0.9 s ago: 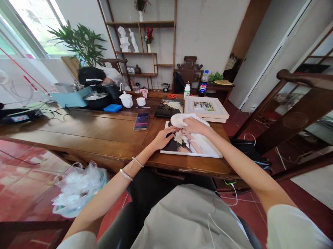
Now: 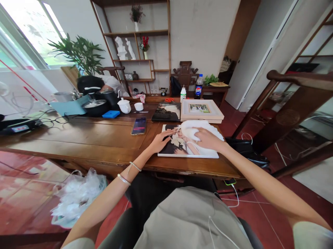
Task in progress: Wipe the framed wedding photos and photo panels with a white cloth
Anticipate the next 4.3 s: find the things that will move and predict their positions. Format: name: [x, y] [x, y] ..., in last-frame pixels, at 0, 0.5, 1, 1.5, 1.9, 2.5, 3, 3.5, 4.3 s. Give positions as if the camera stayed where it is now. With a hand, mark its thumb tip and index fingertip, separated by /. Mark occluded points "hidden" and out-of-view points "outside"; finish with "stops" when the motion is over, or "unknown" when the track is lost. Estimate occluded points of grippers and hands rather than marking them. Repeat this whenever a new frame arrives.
white cloth: [200, 131] [203, 141] [199, 127] [202, 148] [199, 129] [198, 148] [198, 128] [197, 144] [191, 149]
right hand: [197, 140]/[195, 140] [197, 155]/[194, 155] [190, 135]/[192, 134] [196, 163]/[194, 164] [190, 136]/[192, 134] [197, 166]/[193, 166] [191, 134]/[190, 132] [194, 159]/[189, 159] [181, 166]/[179, 161]

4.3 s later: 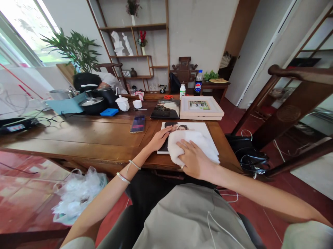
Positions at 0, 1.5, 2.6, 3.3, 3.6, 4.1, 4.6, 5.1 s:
white cloth: [191, 146] [184, 121] [201, 125] [200, 134] [198, 124] [195, 139] [192, 132] [186, 132]
right hand: [181, 163]/[179, 158] [175, 127]/[174, 128] [192, 129]/[193, 127] [193, 143]/[195, 142] [192, 130]/[191, 128] [192, 153]/[190, 152] [185, 144]/[181, 143] [177, 145]/[174, 141]

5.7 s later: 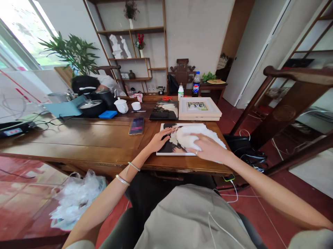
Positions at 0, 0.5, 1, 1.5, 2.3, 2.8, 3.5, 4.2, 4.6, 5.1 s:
white cloth: [199, 137] [177, 122] [206, 133] [201, 130] [198, 130] [202, 149] [197, 128] [192, 125] [187, 149] [180, 154]
right hand: [190, 149]/[191, 148] [168, 126]/[170, 126] [198, 142]/[199, 143] [192, 137]/[194, 136] [191, 139]/[193, 139] [202, 163]/[197, 165] [190, 137]/[190, 136] [183, 134]/[180, 132] [173, 166]/[172, 159] [169, 173]/[167, 167]

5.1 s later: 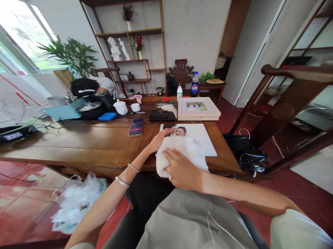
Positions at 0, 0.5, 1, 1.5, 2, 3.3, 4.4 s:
white cloth: [180, 154] [196, 131] [182, 123] [208, 141] [200, 127] [196, 146] [194, 134]
left hand: [167, 132]/[173, 131] [171, 138]/[175, 132] [171, 138]/[174, 132] unknown
right hand: [169, 174]/[167, 167] [189, 139]/[188, 139] [177, 127]/[175, 127] [204, 152]/[199, 153] [193, 135]/[191, 134] [194, 159]/[194, 161] [188, 145]/[185, 143]

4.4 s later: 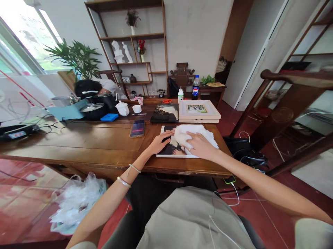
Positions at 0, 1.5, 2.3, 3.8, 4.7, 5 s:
white cloth: [195, 136] [187, 149] [175, 126] [192, 146] [198, 128] [196, 151]
right hand: [188, 147]/[185, 145] [181, 167]/[177, 167] [165, 126]/[169, 129] [178, 162]/[175, 157] [189, 136]/[188, 134] [194, 167]/[188, 167]

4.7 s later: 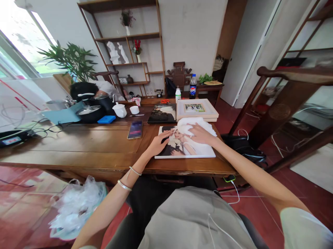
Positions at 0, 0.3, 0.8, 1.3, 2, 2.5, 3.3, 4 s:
white cloth: [196, 127] [194, 150] [196, 127] [195, 143] [174, 138] [183, 141] [225, 130] [249, 112]
wedding photo panel with yellow stand: [184, 142] [184, 142] [184, 142] [184, 142] [184, 142] [184, 142] [189, 117] [179, 136]
left hand: [170, 139]/[173, 133] [169, 139]/[173, 133] [170, 139]/[174, 133] [169, 139]/[174, 133] [153, 127]/[154, 125] [150, 129]/[156, 131] [170, 137]/[173, 136] [157, 132]/[156, 133]
right hand: [187, 136]/[186, 134] [192, 167]/[187, 167] [189, 135]/[188, 133] [195, 157]/[191, 159] [172, 152]/[167, 151] [174, 163]/[175, 157] [212, 115]/[222, 109] [238, 122]/[245, 115]

